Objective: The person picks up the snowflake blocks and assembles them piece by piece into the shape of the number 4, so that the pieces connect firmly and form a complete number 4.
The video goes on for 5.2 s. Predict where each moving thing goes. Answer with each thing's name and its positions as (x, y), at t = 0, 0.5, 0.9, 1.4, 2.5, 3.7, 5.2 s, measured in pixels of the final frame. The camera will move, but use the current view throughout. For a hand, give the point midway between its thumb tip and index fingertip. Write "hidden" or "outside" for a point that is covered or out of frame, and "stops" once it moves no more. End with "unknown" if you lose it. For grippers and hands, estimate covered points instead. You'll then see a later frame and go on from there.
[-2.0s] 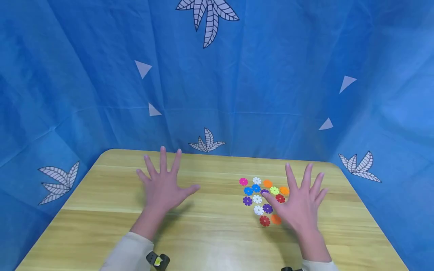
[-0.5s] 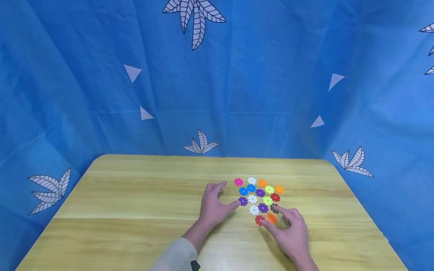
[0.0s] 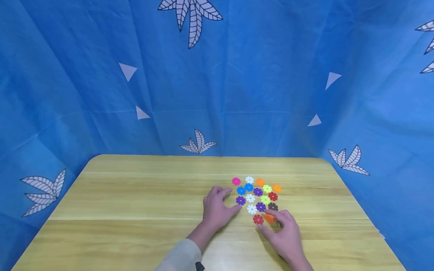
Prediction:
purple snowflake block: (241, 200) (241, 200) (241, 200) (240, 200) (238, 201) (229, 194) (209, 192)
red snowflake block: (258, 219) (258, 219) (258, 219) (258, 218) (259, 219) (261, 214) (232, 197)
left hand: (237, 196) (240, 198) (241, 197) (241, 198) (241, 199) (229, 193) (208, 188)
right hand: (262, 217) (261, 217) (260, 218) (259, 218) (261, 219) (265, 217) (236, 197)

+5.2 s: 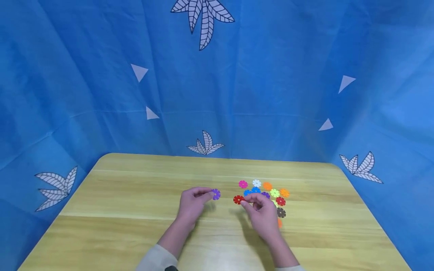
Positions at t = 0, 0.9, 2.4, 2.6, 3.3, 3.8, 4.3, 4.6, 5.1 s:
purple snowflake block: (216, 194) (214, 198) (214, 200) (214, 200) (214, 200) (210, 201) stops
red snowflake block: (239, 199) (224, 198) (223, 200) (222, 201) (222, 201) (220, 201) stops
left hand: (215, 190) (214, 194) (216, 197) (216, 198) (217, 198) (218, 199) (217, 198) stops
right hand: (243, 200) (229, 199) (226, 201) (226, 201) (226, 200) (223, 202) (222, 200) (223, 199) (226, 200)

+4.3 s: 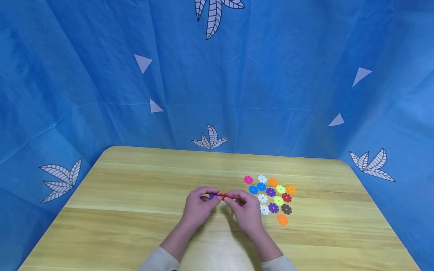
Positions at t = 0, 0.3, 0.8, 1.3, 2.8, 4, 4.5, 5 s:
white snowflake block: (264, 210) (264, 210) (264, 210) hidden (265, 209) (264, 210) (263, 208) (260, 201)
right hand: (227, 196) (228, 195) (232, 196) (250, 199) (264, 209) (265, 210) (265, 209) (260, 204)

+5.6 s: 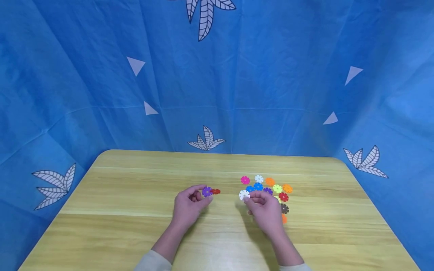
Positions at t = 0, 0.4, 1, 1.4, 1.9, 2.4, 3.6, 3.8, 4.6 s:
white snowflake block: (244, 195) (238, 194) (231, 195) (230, 194) (227, 196) (227, 197) (224, 197) stops
left hand: (212, 191) (212, 190) (213, 191) (215, 192) (215, 194) (215, 194) (215, 194) (215, 194) (219, 198)
right hand: (247, 197) (241, 195) (234, 195) (232, 194) (230, 195) stops

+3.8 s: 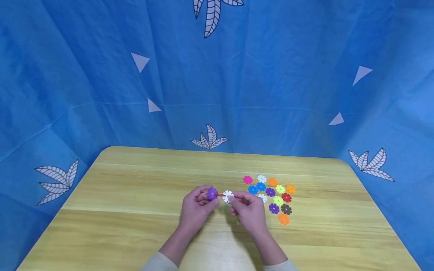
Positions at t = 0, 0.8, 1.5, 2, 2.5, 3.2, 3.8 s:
purple snowflake block: (212, 193) (212, 191) (210, 189) (207, 188) (205, 187) stops
red snowflake block: (220, 195) (219, 192) (218, 191) (215, 190) (212, 189) stops
white snowflake block: (228, 196) (227, 194) (225, 193) (222, 192) (220, 189) stops
left hand: (218, 193) (222, 197) (226, 197) (224, 195) (221, 193) stops
right hand: (230, 197) (231, 195) (228, 193) (232, 193) (246, 195) (268, 203) (276, 207)

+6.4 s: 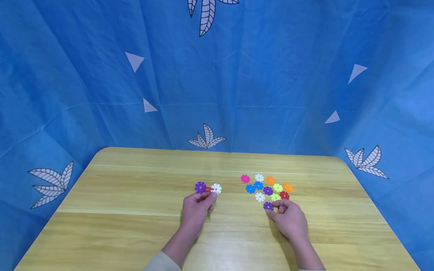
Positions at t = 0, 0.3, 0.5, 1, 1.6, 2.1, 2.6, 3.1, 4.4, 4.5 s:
purple snowflake block: (268, 206) (268, 207) (268, 207) (269, 208) (268, 207) (260, 204) (249, 197) (240, 195) (228, 195) (227, 195)
right hand: (270, 207) (270, 208) (271, 208) (272, 209) (272, 210) (264, 207) (253, 200) (244, 198) (232, 197) (231, 197)

